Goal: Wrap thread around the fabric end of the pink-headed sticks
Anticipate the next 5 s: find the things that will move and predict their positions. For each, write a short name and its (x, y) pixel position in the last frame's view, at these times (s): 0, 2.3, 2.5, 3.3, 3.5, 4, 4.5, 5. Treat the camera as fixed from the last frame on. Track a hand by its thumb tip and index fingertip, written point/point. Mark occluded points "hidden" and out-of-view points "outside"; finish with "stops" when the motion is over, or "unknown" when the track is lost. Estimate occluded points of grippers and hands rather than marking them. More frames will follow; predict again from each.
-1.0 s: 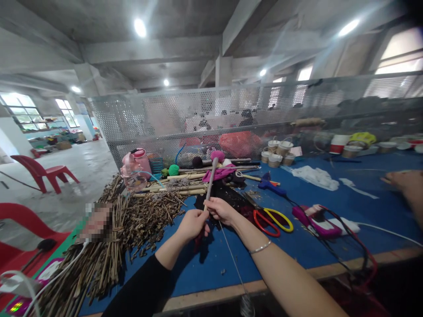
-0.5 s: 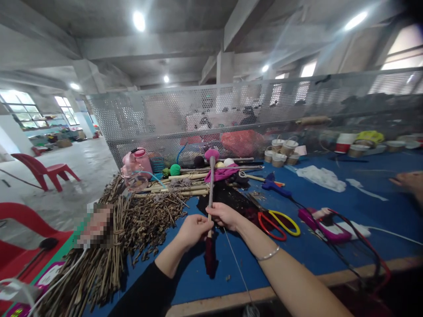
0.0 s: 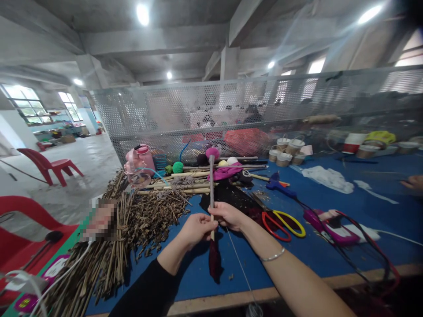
grey thread: (237, 257) hidden hidden (241, 255) (240, 253) (242, 254) (245, 253) (248, 252)
left hand: (221, 223)/(215, 227) (205, 211)/(206, 213) (205, 213)/(207, 214) (207, 209)/(206, 213) (207, 209)/(203, 212) (206, 207)/(204, 212) (209, 212)/(213, 215) (216, 213)/(215, 218)

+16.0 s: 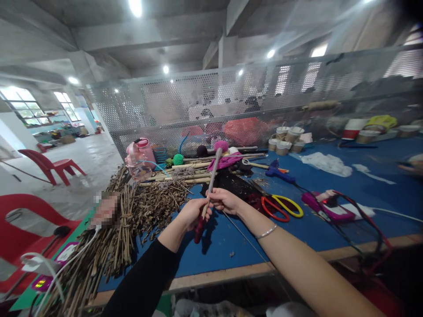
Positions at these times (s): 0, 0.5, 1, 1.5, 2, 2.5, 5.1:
pink-headed wooden stick: (212, 180) (213, 181) (214, 179) (213, 181) (212, 180) (213, 180) (254, 277)
left hand: (210, 197)/(212, 207) (211, 197)/(210, 207) (213, 201)/(210, 211) (202, 196)/(202, 200) (212, 202)/(207, 211) (204, 197)/(204, 203) (215, 219)/(226, 207)

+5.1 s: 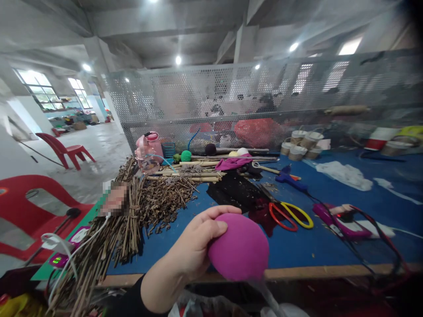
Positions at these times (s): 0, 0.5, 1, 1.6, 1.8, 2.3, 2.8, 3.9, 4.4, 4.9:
pink-headed wooden stick: (266, 291) (252, 285) (259, 211) (226, 178) (226, 178) (224, 179) stops
left hand: (228, 226)/(238, 214) (227, 224)/(236, 207) (202, 161)/(207, 159) (230, 211)/(218, 213) (226, 200)/(226, 209) (224, 204)/(217, 208) (223, 203)/(216, 209) (219, 197)/(218, 202) (218, 199)/(222, 207) (220, 200)/(221, 206)

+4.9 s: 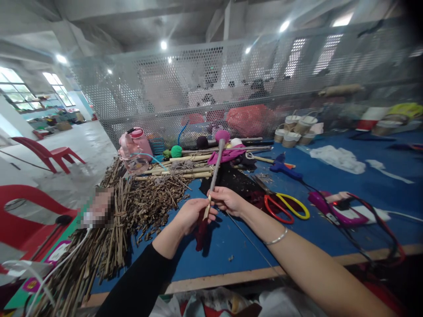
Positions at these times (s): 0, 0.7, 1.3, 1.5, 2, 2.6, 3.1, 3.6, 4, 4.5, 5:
left hand: (212, 199)/(213, 205) (212, 197)/(217, 203) (211, 198)/(213, 204) (215, 205)/(210, 209) (215, 205)/(212, 210) (213, 204)/(206, 209) (213, 203)/(208, 209) (214, 201)/(216, 210) (213, 199)/(212, 207) (214, 207)/(210, 219) (214, 206)/(207, 213)

